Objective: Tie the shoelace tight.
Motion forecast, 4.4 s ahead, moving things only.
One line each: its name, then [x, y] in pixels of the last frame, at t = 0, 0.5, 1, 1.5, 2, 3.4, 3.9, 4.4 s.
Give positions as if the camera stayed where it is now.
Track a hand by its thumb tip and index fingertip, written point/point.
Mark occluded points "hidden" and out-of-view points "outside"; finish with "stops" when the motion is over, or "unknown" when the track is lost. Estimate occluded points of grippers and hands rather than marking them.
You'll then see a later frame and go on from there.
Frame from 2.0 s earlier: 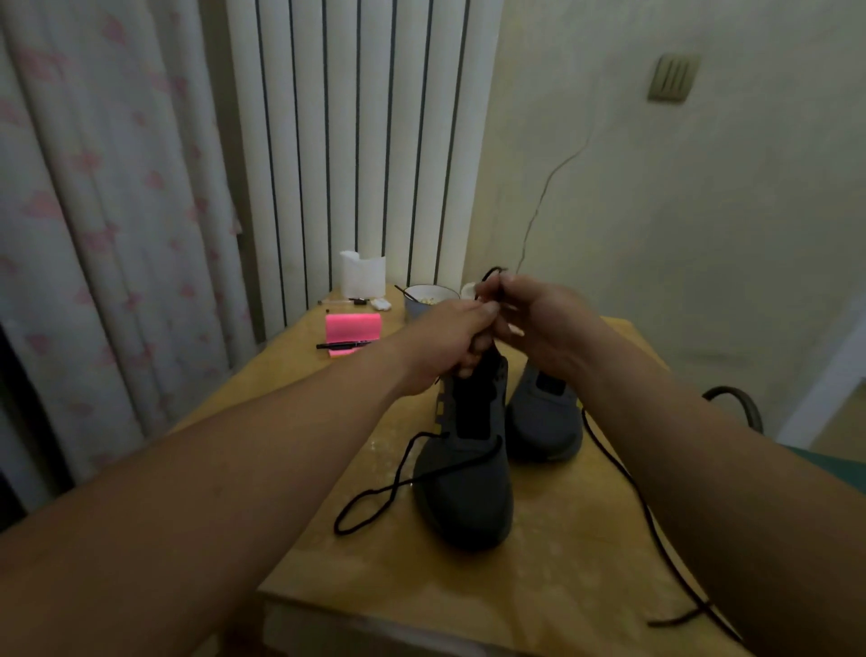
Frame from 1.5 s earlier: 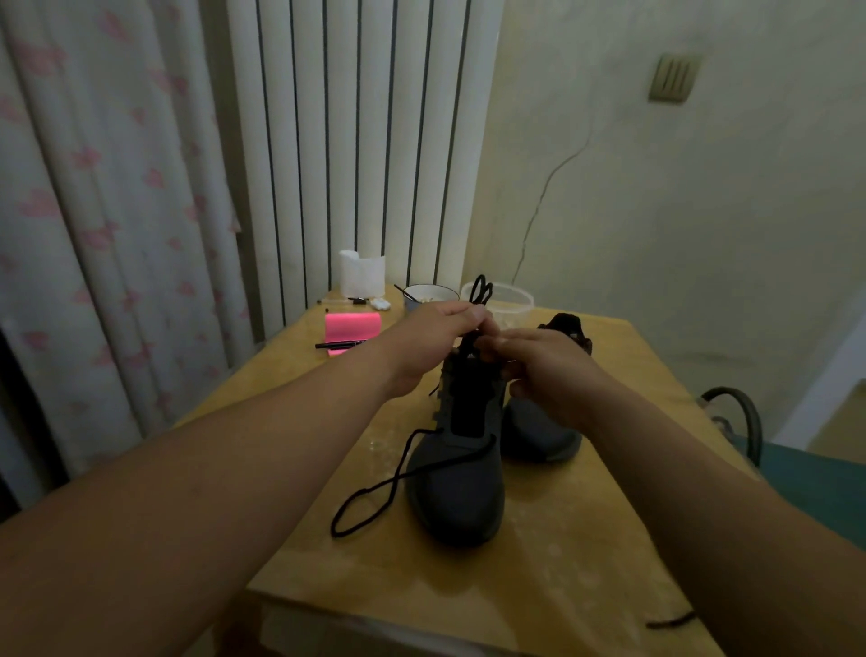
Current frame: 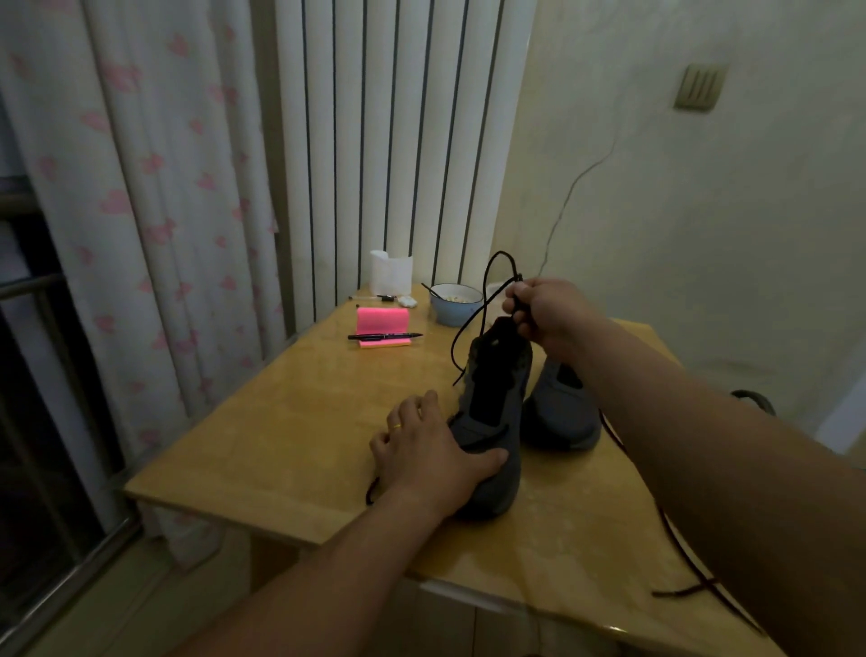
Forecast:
black shoelace: [494, 294] [518, 255] [518, 238] [510, 276] [491, 317] [446, 359] [497, 329] [561, 330]
dark gray sneaker: [487, 420] [492, 421] [486, 416] [486, 416] [491, 421] [486, 435] stops
left hand: [501, 443]/[428, 385] [514, 443]/[441, 385] [532, 209]/[534, 232] [512, 219]/[506, 234] [519, 465]/[443, 384] [463, 387]/[457, 399] [477, 344]/[481, 344] [550, 289]/[558, 314]
right hand: [522, 289]/[505, 295] [534, 212]/[518, 217] [532, 184]/[514, 198] [513, 285]/[501, 305] [516, 292]/[504, 311] [513, 385]/[526, 392] [501, 335]/[501, 344] [588, 232]/[569, 239]

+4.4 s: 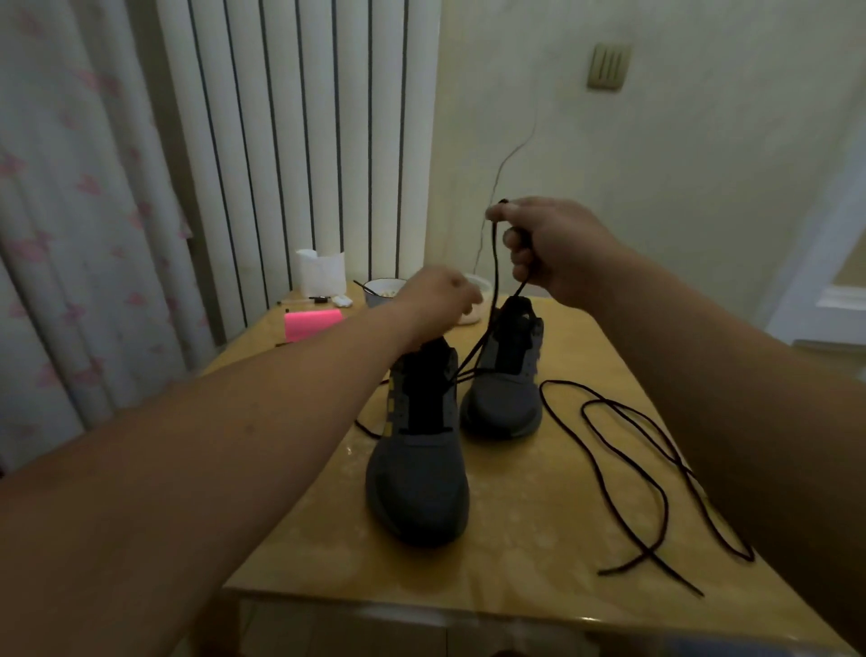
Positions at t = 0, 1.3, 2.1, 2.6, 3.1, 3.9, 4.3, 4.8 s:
black shoelace: [490, 318] [401, 402] [374, 412] [374, 409] [419, 471] [449, 488] [477, 502] [453, 488]
dark gray sneaker: [421, 447] [421, 456] [403, 455] [406, 460] [403, 459] [411, 454] [411, 456] [414, 464]
left hand: [476, 277]/[487, 302] [239, 275]/[258, 268] [369, 414]/[381, 419] [379, 424]/[385, 423] [393, 409]/[391, 414] [399, 438]/[358, 398] [393, 434]/[380, 443] [461, 465]/[407, 423]
right hand: [506, 214]/[488, 223] [499, 355]/[473, 388] [421, 403]/[415, 396] [409, 418]/[403, 402] [407, 415]/[401, 402] [462, 365]/[450, 369] [438, 380]/[446, 376] [411, 400]/[423, 414]

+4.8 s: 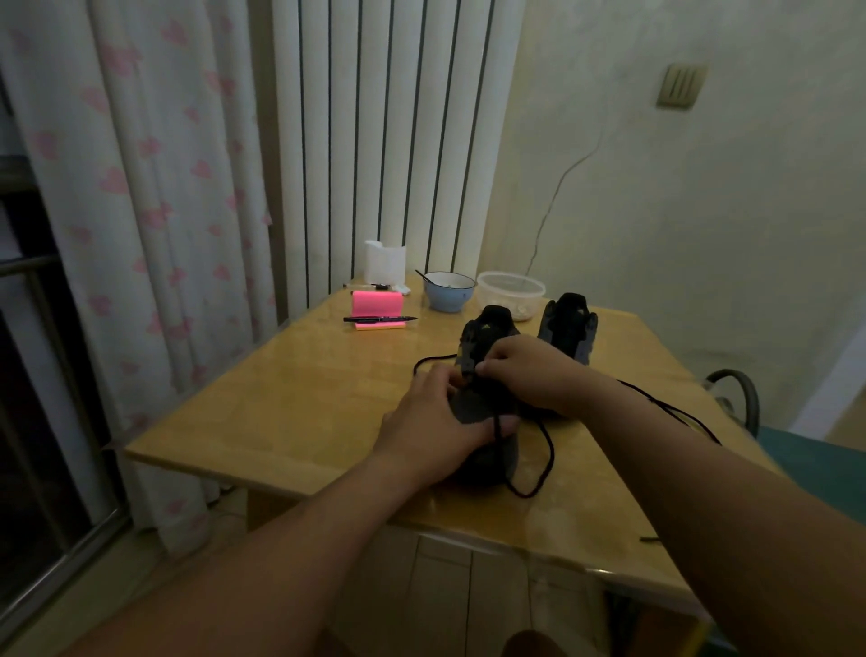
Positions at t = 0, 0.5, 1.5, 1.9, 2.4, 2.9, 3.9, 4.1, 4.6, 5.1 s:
black shoelace: [503, 447] [502, 449] [509, 436] [545, 345] [554, 350] [507, 363] [494, 372] [515, 372] [543, 380] [533, 369]
right hand: [473, 364]/[481, 380] [510, 348]/[513, 370] [491, 369]/[513, 380] [681, 276]/[685, 289] [622, 319]/[638, 337] [509, 374]/[512, 350] [504, 364]/[509, 377] [518, 356]/[531, 365] [533, 336]/[565, 361] [537, 316]/[555, 346]

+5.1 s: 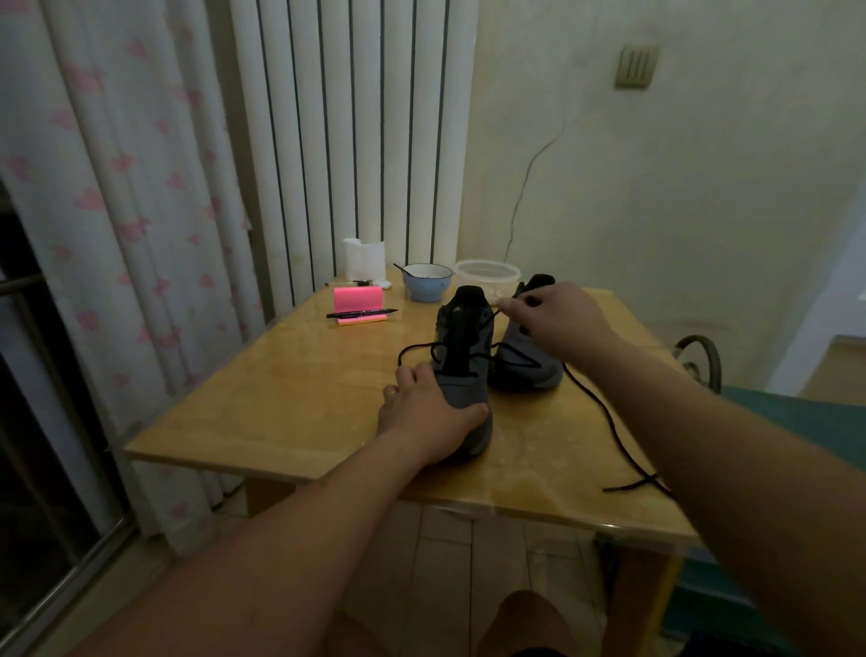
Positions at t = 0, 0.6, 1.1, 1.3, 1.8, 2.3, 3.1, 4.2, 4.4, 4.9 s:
black shoelace: [501, 345] [492, 339] [466, 317] [470, 317] [420, 347] [423, 346] [511, 282] [430, 319] [408, 359] [440, 401]
dark gray sneaker: [461, 375] [462, 377] [455, 379] [455, 379] [455, 379] [455, 379] [448, 382] stops
left hand: [486, 405]/[430, 369] [486, 399]/[432, 369] [447, 298]/[454, 302] [462, 310]/[463, 277] [386, 320]/[391, 324] [350, 351]/[328, 312] [450, 320]/[444, 329] [401, 311]/[389, 336] [370, 354]/[352, 377] [494, 329]/[498, 320]
right hand: [500, 296]/[520, 323] [530, 282]/[528, 290] [459, 266]/[458, 281] [437, 273]/[431, 284] [457, 283]/[463, 295] [474, 322]/[468, 314] [571, 227]/[563, 259] [541, 246]/[533, 240] [572, 326]/[557, 326] [487, 279]/[469, 325]

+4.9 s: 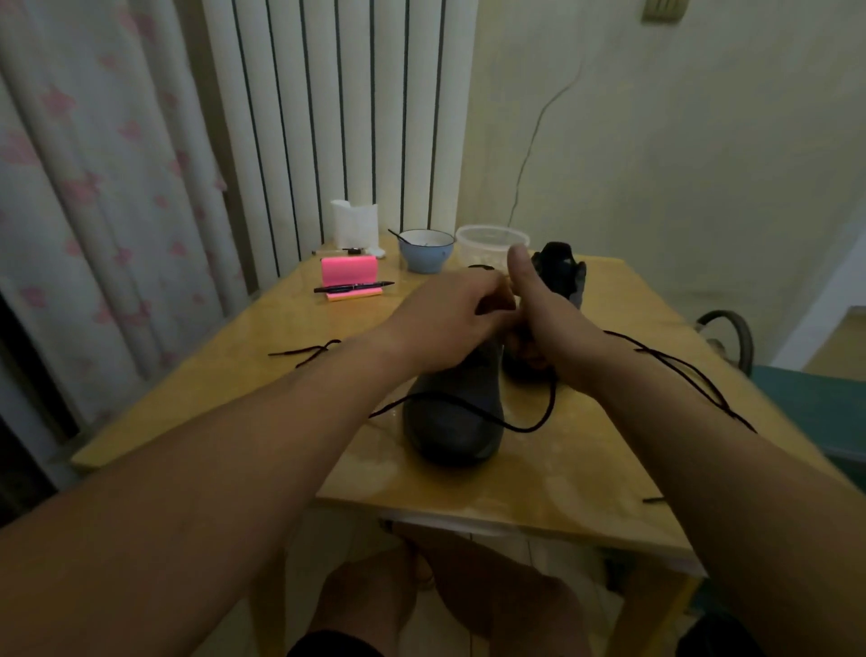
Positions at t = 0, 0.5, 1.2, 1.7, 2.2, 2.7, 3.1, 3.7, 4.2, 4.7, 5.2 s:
black shoelace: [453, 400] [468, 412] [457, 404] [461, 406] [476, 411] [478, 414] [481, 410] [453, 427] [408, 425] [424, 436] [440, 326]
left hand: [517, 313]/[521, 300] [497, 293]/[490, 302] [438, 319]/[422, 346] [443, 339]/[433, 333] [484, 344]/[487, 341] [484, 346]/[489, 338] [488, 347]/[492, 335] [471, 317]/[477, 328] [452, 294]/[453, 295] [475, 345]/[480, 332] [406, 266]/[405, 280]
right hand: [513, 252]/[491, 310] [515, 296]/[500, 332] [527, 341]/[512, 368] [521, 346]/[503, 364] [519, 357]/[516, 353] [515, 360]/[514, 368] [511, 340]/[519, 354] [481, 368]/[497, 357] [510, 375]/[498, 363] [461, 377]/[497, 349] [462, 379]/[493, 354]

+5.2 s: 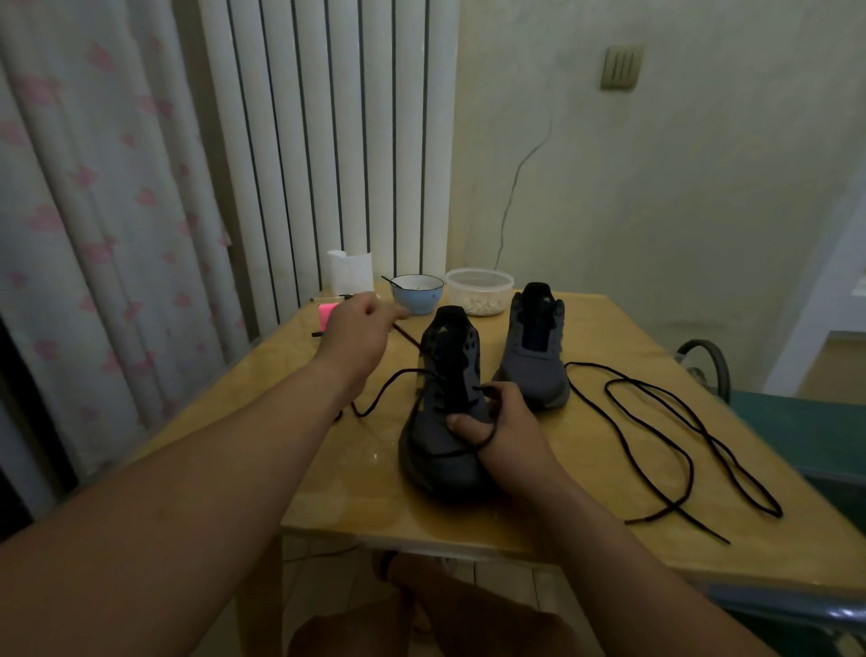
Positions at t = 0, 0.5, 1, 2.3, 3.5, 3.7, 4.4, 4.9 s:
black shoelace: [426, 363] [447, 404] [441, 406] [408, 346] [476, 385] [475, 391] [466, 399] [445, 382]
left hand: [394, 309]/[393, 322] [455, 370]/[427, 326] [438, 351]/[421, 354] [389, 259]/[392, 279] [447, 291]/[460, 286] [435, 255]/[459, 253] [410, 370]/[409, 373] [448, 283]/[448, 259]
right hand: [448, 412]/[477, 388] [447, 416]/[475, 388] [447, 413]/[477, 386] [448, 347]/[483, 322] [458, 280]/[437, 283] [449, 296]/[437, 309] [488, 309]/[471, 328] [478, 331]/[467, 334]

